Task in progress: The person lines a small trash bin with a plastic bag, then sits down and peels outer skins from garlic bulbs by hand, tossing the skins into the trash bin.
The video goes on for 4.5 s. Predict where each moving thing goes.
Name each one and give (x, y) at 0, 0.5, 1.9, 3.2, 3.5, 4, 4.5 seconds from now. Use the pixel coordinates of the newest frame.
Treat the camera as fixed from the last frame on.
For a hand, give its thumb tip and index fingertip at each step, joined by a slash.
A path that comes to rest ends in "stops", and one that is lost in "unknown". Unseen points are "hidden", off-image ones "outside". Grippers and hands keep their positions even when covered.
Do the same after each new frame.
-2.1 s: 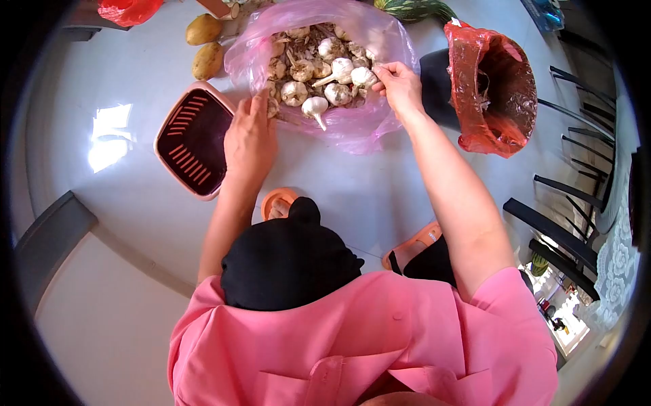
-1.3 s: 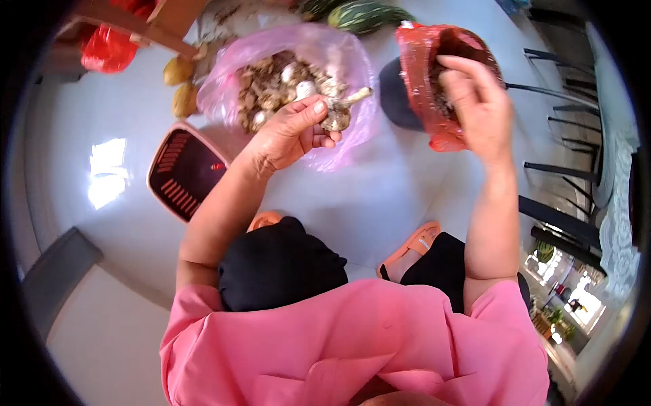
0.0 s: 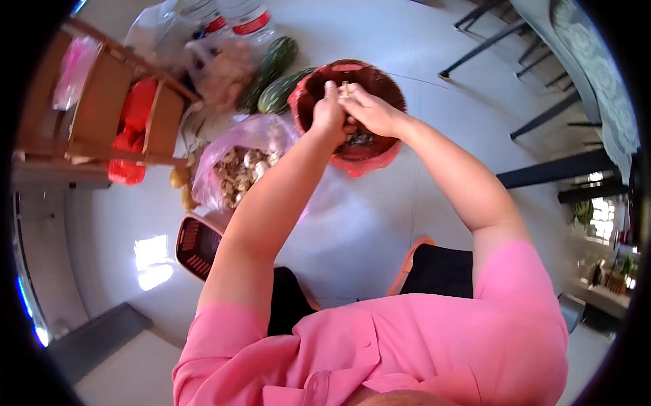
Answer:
garlic bulb with long stem: (345, 93) (362, 88) (358, 99) (352, 101) (347, 101) (355, 102) (349, 102)
left hand: (330, 80)/(350, 95) (351, 88)/(360, 88) (350, 94)/(353, 93) (342, 96)/(350, 93) (337, 95)/(343, 93) (358, 94)/(353, 105) (349, 107)/(344, 108)
right hand: (341, 101)/(336, 96) (360, 81)/(353, 94) (348, 107)/(356, 95) (357, 84)/(360, 98) (359, 94)/(360, 93) (360, 87)/(358, 104) (355, 85)/(350, 108)

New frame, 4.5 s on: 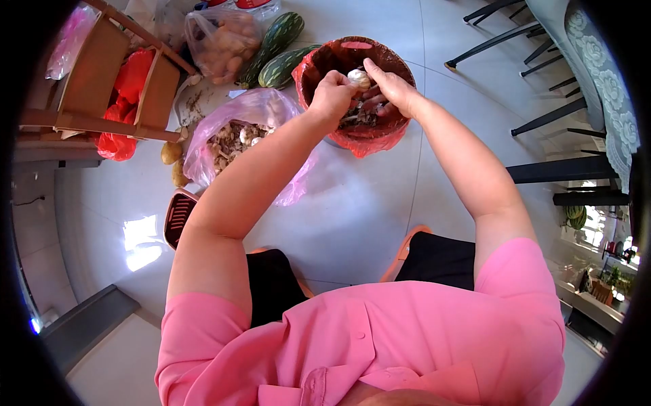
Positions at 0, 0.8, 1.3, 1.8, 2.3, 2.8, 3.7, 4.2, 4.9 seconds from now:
garlic bulb with long stem: (358, 79) (364, 84) (360, 81) (361, 71) (226, 144) hidden hidden hidden hidden
round white garlic bulb: (260, 146) (260, 146) (260, 146) (260, 146) (260, 146) (260, 146) (260, 146) (274, 161) (279, 150)
small brownish garlic bulb: hidden hidden hidden hidden hidden (280, 153) (288, 162) (286, 166) (283, 171)
left hand: (357, 84)/(352, 84) (355, 92)/(349, 87) (370, 91)/(347, 85) (358, 83)/(348, 68) (232, 153)/(227, 144) (244, 160)/(241, 151) (236, 157)/(235, 143) (238, 153)/(236, 139) (258, 164)/(258, 148)
right hand: (366, 62)/(358, 86) (370, 59)/(361, 86) (366, 68)/(366, 78) (364, 67)/(366, 70) (313, 100)/(306, 99) (301, 167)/(302, 167) (288, 168)/(299, 157) (266, 152)/(264, 164) (268, 144)/(275, 151)

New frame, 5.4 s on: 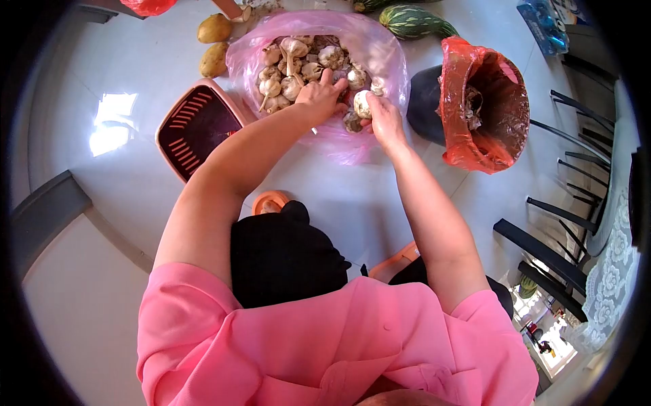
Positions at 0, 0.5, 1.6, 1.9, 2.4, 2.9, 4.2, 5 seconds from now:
purple-tinged garlic bulb: hidden hidden hidden hidden hidden (356, 60) (517, 119) (492, 114)
left hand: (334, 107)/(341, 81) (336, 76)/(335, 79) (498, 119)/(489, 108) (495, 130)/(505, 123) (323, 68)/(327, 56) (357, 65)/(359, 49) (524, 136)/(513, 130) (498, 122)/(504, 101)
right hand: (368, 93)/(363, 104) (364, 91)/(365, 99) (415, 195)/(419, 180) (417, 192)/(417, 173) (369, 86)/(403, 54) (410, 47)/(405, 53) (519, 113)/(506, 113) (494, 114)/(487, 115)

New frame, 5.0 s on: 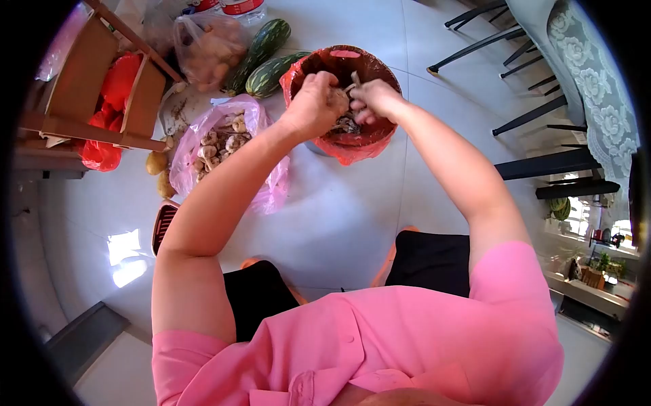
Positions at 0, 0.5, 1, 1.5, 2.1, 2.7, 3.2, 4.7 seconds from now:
purple-tinged garlic bulb: (342, 98) (346, 88) (339, 87) (346, 93) (344, 94) (343, 86) (340, 86) (347, 79)
left hand: (339, 102)/(331, 82) (357, 96)/(343, 85) (349, 89)/(334, 82) (343, 74)/(353, 99) (342, 68)/(347, 102) (353, 98)/(335, 84) (343, 95)/(333, 72) (354, 86)/(341, 71)
right hand: (349, 95)/(353, 100) (351, 69)/(339, 86) (352, 112)/(344, 99) (338, 97)/(352, 86) (348, 70)/(343, 86) (336, 82)/(347, 95) (354, 81)/(355, 80) (359, 90)/(358, 80)

